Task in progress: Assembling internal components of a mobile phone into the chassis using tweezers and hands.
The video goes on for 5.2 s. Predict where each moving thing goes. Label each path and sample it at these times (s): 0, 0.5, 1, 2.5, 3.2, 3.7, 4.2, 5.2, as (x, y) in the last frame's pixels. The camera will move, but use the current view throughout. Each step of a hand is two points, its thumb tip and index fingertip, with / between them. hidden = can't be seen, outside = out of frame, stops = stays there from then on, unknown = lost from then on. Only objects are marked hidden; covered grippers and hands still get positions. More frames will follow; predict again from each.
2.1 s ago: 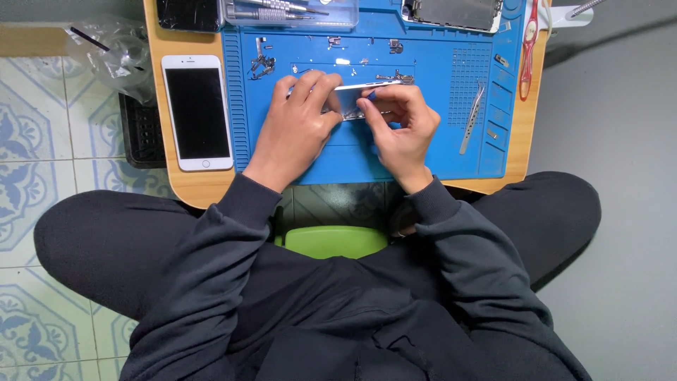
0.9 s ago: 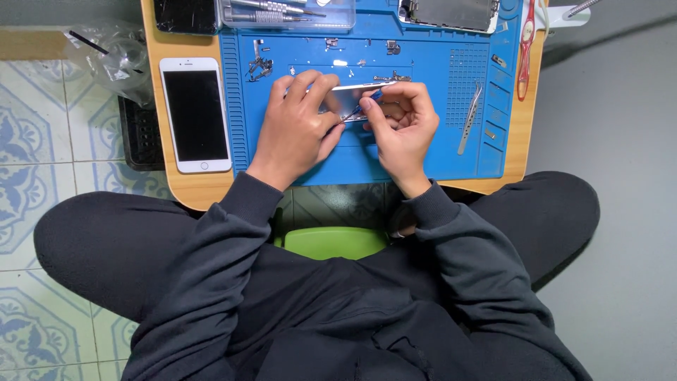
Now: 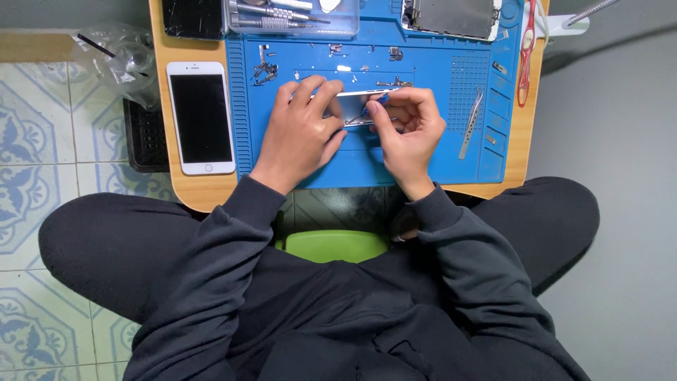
right hand: (372, 103)/(390, 97) (363, 105)/(375, 102) (364, 105)/(378, 100) (364, 106)/(378, 100) (362, 103)/(374, 98) (363, 102)/(376, 98) (360, 104)/(371, 98) (351, 107)/(350, 104)

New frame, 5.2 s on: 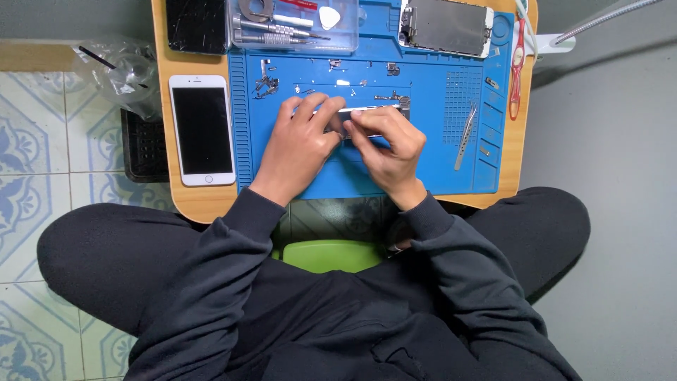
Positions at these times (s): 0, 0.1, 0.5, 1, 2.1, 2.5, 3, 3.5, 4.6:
right hand: (352, 120)/(351, 117) (350, 125)/(347, 117) (346, 125)/(347, 119) (377, 116)/(384, 106) (368, 125)/(376, 112) stops

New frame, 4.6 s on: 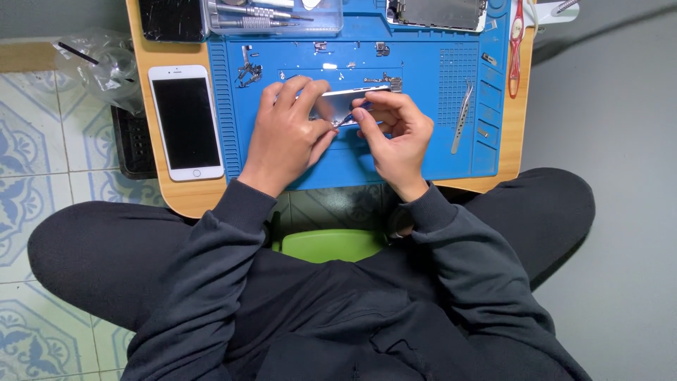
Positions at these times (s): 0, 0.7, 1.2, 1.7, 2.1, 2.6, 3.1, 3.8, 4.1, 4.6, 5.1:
right hand: (356, 110)/(366, 94) (357, 110)/(367, 93) (361, 103)/(367, 91) (349, 106)/(351, 94) (348, 104)/(349, 93) (346, 106)/(346, 95) (342, 108)/(342, 98) (338, 103)/(336, 98) (339, 111)/(333, 106) (336, 114)/(330, 110) (333, 113)/(333, 110)

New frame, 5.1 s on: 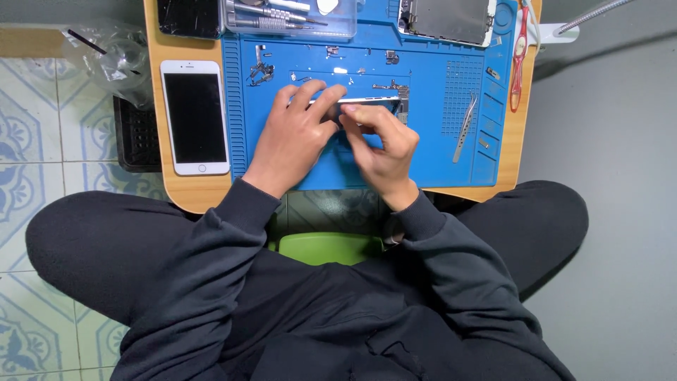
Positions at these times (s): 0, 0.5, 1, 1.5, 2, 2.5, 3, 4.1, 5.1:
silver phone chassis: (340, 110) (340, 110) (342, 108) (342, 109) (339, 109) (341, 108) (349, 110) (345, 109) (343, 134)
left hand: (336, 119)/(327, 124) (338, 119)/(329, 125) (336, 119)/(329, 125) (337, 121)/(329, 127) (337, 117)/(330, 124) (335, 119)/(329, 125) (332, 126)/(332, 129) (313, 132)/(331, 111) (322, 121)/(327, 136)
right hand: (344, 115)/(344, 112) (344, 112)/(346, 109) (345, 112)/(355, 107) (346, 114)/(348, 110) (338, 115)/(341, 112) (347, 110)/(351, 111) (378, 106)/(408, 79) (345, 142)/(335, 126) (348, 165)/(344, 157)

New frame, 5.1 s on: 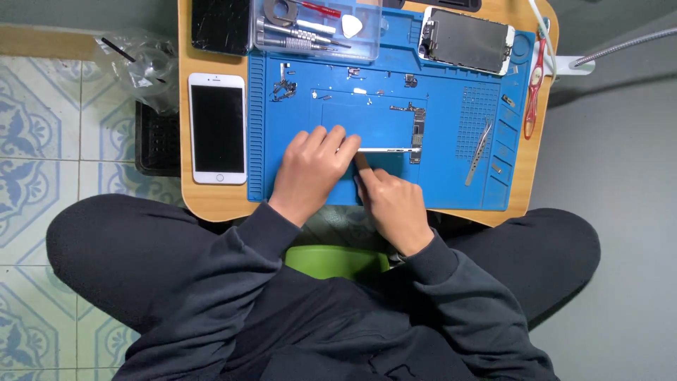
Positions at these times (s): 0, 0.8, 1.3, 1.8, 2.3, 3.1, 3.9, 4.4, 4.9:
silver phone chassis: (359, 150) (360, 152) (359, 153) (360, 153) (360, 153) (358, 150) (373, 146) stops
small blue screwdriver: hidden hidden hidden hidden hidden (422, 54) (422, 127) (408, 132) (406, 132)
left hand: (340, 137)/(343, 152) (339, 137)/(338, 158) (340, 139)/(339, 160) (342, 142)/(339, 161) (340, 140)/(339, 161) (337, 136)/(342, 157) (364, 135)/(369, 127) (365, 141)/(372, 134) (367, 141)/(373, 136)
right hand: (361, 182)/(358, 173) (358, 179)/(359, 174) (363, 179)/(354, 165) (359, 183)/(356, 172) (363, 184)/(361, 180) (429, 56)/(424, 53) (425, 117)/(412, 124) (409, 123)/(401, 132) (406, 121)/(399, 130)

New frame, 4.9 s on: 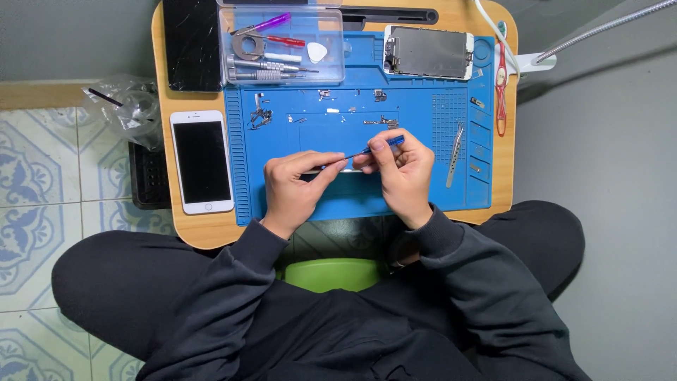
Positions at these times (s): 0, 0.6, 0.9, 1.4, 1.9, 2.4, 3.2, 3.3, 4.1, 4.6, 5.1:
silver phone chassis: (347, 169) (348, 169) (348, 170) (348, 170) (342, 159) stops
small blue screwdriver: (377, 147) (376, 149) (376, 149) (376, 150) (396, 149) (370, 180) (350, 170) (350, 170) (348, 168) (348, 168) (354, 160)
left hand: (341, 160)/(344, 156) (340, 160)/(342, 157) (341, 160)/(344, 158) (340, 163)/(343, 155) (327, 158)/(337, 149) (321, 156)/(328, 153) (316, 168)/(327, 150) (315, 167)/(327, 151) (316, 166)/(326, 152) (319, 168)/(326, 152) (326, 166)/(326, 152)
right hand: (375, 137)/(370, 146) (373, 141)/(369, 148) (373, 140)/(369, 149) (374, 140)/(368, 149) (390, 143)/(387, 145) (367, 181)/(365, 173) (342, 169)/(342, 165) (342, 168)/(343, 165) (340, 167)/(340, 164) (340, 167)/(341, 163) (354, 161)/(351, 159)

